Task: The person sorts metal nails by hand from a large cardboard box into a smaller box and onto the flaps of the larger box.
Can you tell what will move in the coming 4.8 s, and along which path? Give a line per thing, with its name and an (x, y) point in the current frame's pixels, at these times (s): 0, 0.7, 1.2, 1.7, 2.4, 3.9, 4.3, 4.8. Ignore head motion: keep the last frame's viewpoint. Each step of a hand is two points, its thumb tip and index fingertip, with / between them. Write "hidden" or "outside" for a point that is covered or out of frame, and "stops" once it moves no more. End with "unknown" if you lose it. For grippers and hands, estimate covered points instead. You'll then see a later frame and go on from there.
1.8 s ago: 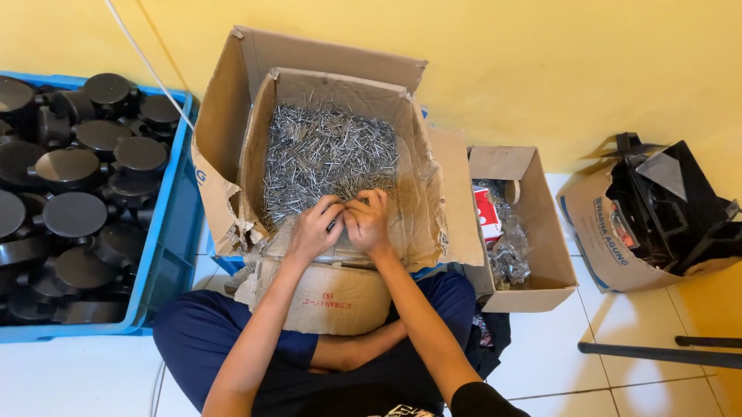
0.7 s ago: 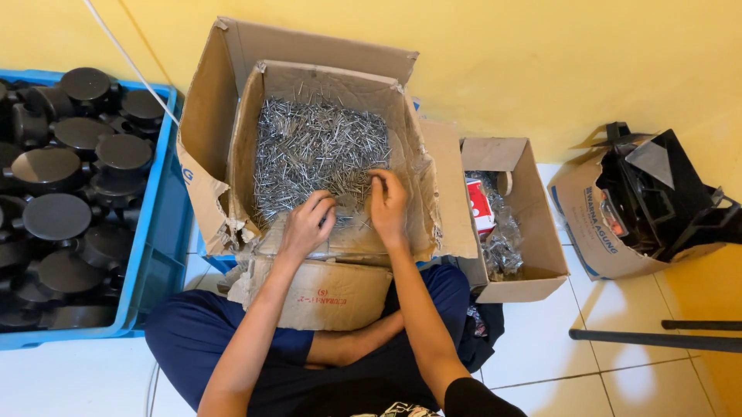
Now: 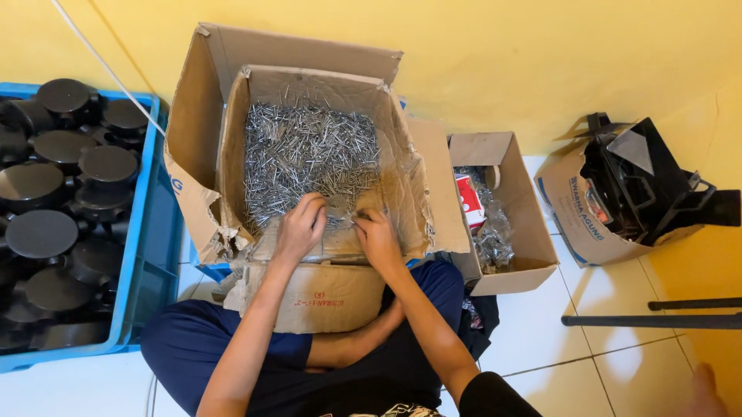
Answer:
left hand: (324, 207)/(327, 207) (311, 204)/(313, 202) (293, 198)/(297, 198) (299, 199)/(302, 198) (313, 199)/(315, 196) stops
right hand: (354, 227)/(349, 220) (362, 214)/(357, 203) (347, 226)/(338, 224) (326, 223)/(326, 227) (328, 194)/(322, 193) (325, 198)/(326, 203) (335, 200)/(333, 197) (333, 198)/(332, 195)

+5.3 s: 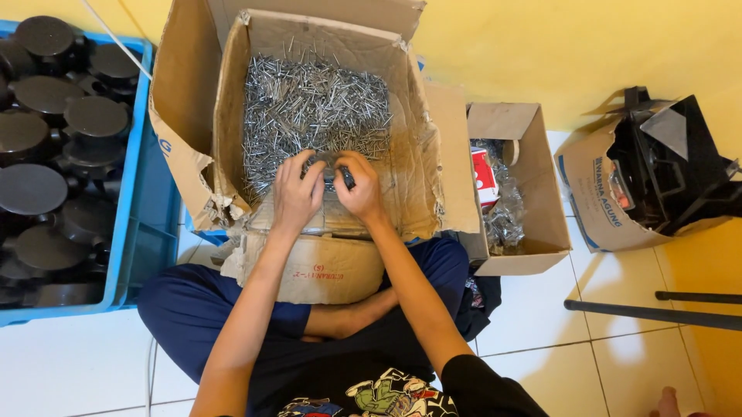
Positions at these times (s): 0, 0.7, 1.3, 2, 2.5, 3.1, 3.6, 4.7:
left hand: (319, 171)/(323, 164) (300, 165)/(300, 161) (301, 165)/(301, 164) (307, 172)/(309, 173) (325, 180)/(333, 167) (324, 186)/(325, 176) (330, 186)/(329, 180) (321, 177)/(316, 176)

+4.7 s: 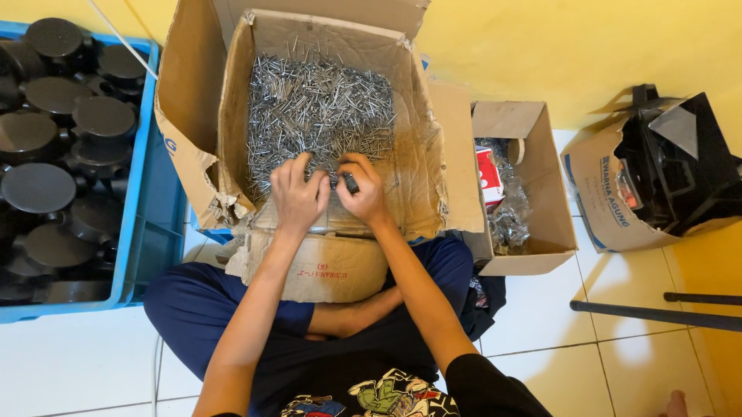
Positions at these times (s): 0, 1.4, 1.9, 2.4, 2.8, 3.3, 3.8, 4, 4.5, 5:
left hand: (324, 176)/(320, 175) (321, 170)/(324, 167) (325, 177)/(332, 164) (329, 180)/(329, 167) (330, 179)/(327, 174) (320, 175)/(323, 172) (319, 173)/(320, 169) (321, 172)/(322, 168) stops

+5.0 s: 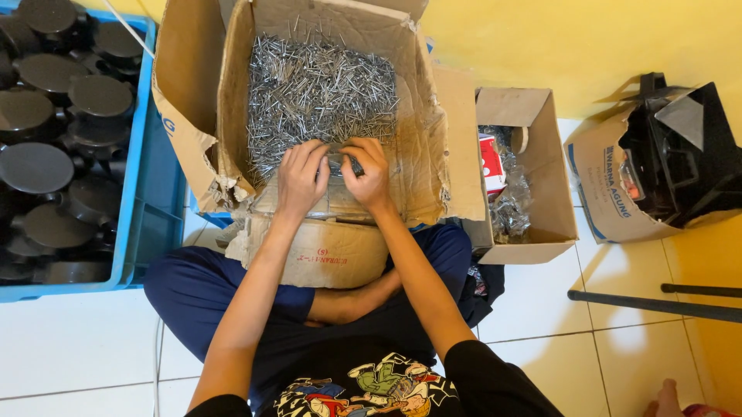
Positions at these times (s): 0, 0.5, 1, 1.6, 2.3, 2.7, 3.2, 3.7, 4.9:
left hand: (326, 157)/(328, 151) (310, 154)/(316, 142) (297, 145)/(301, 135) (302, 145)/(302, 135) (308, 150)/(312, 141) (307, 151)/(313, 141) (318, 159)/(327, 157) (339, 173)/(340, 161) (323, 168)/(322, 172)

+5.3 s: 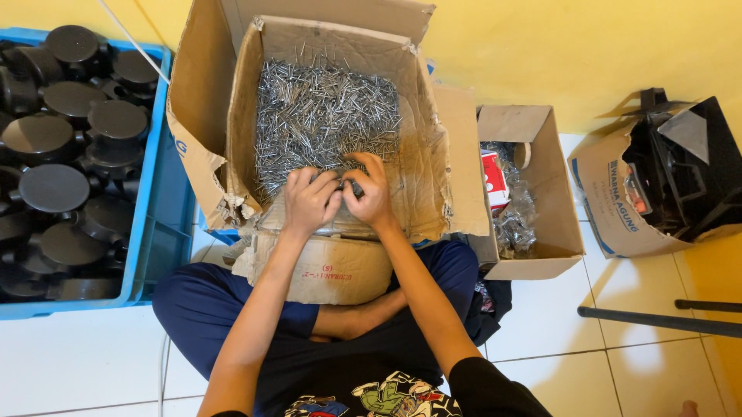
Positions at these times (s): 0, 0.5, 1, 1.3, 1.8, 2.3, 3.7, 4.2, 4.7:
left hand: (342, 190)/(337, 188) (344, 191)/(335, 187) (342, 187)/(336, 183) (340, 183)/(333, 179) (341, 181)/(338, 173) (340, 180)/(337, 176) (308, 163)/(306, 140) (305, 167)/(310, 158) (309, 167)/(310, 163)

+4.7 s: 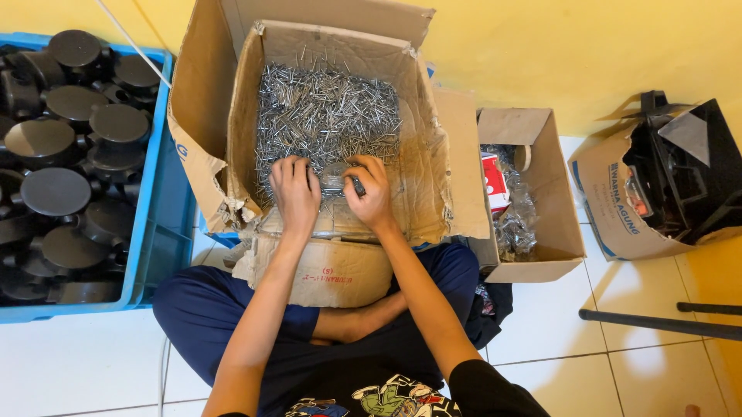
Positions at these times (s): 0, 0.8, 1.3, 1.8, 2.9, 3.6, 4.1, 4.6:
left hand: (310, 171)/(310, 166) (316, 175)/(315, 174) (314, 168)/(315, 167) (327, 184)/(337, 180) (343, 199)/(349, 174) (345, 191)/(341, 173) (353, 186)/(345, 182) (347, 180)/(342, 183)

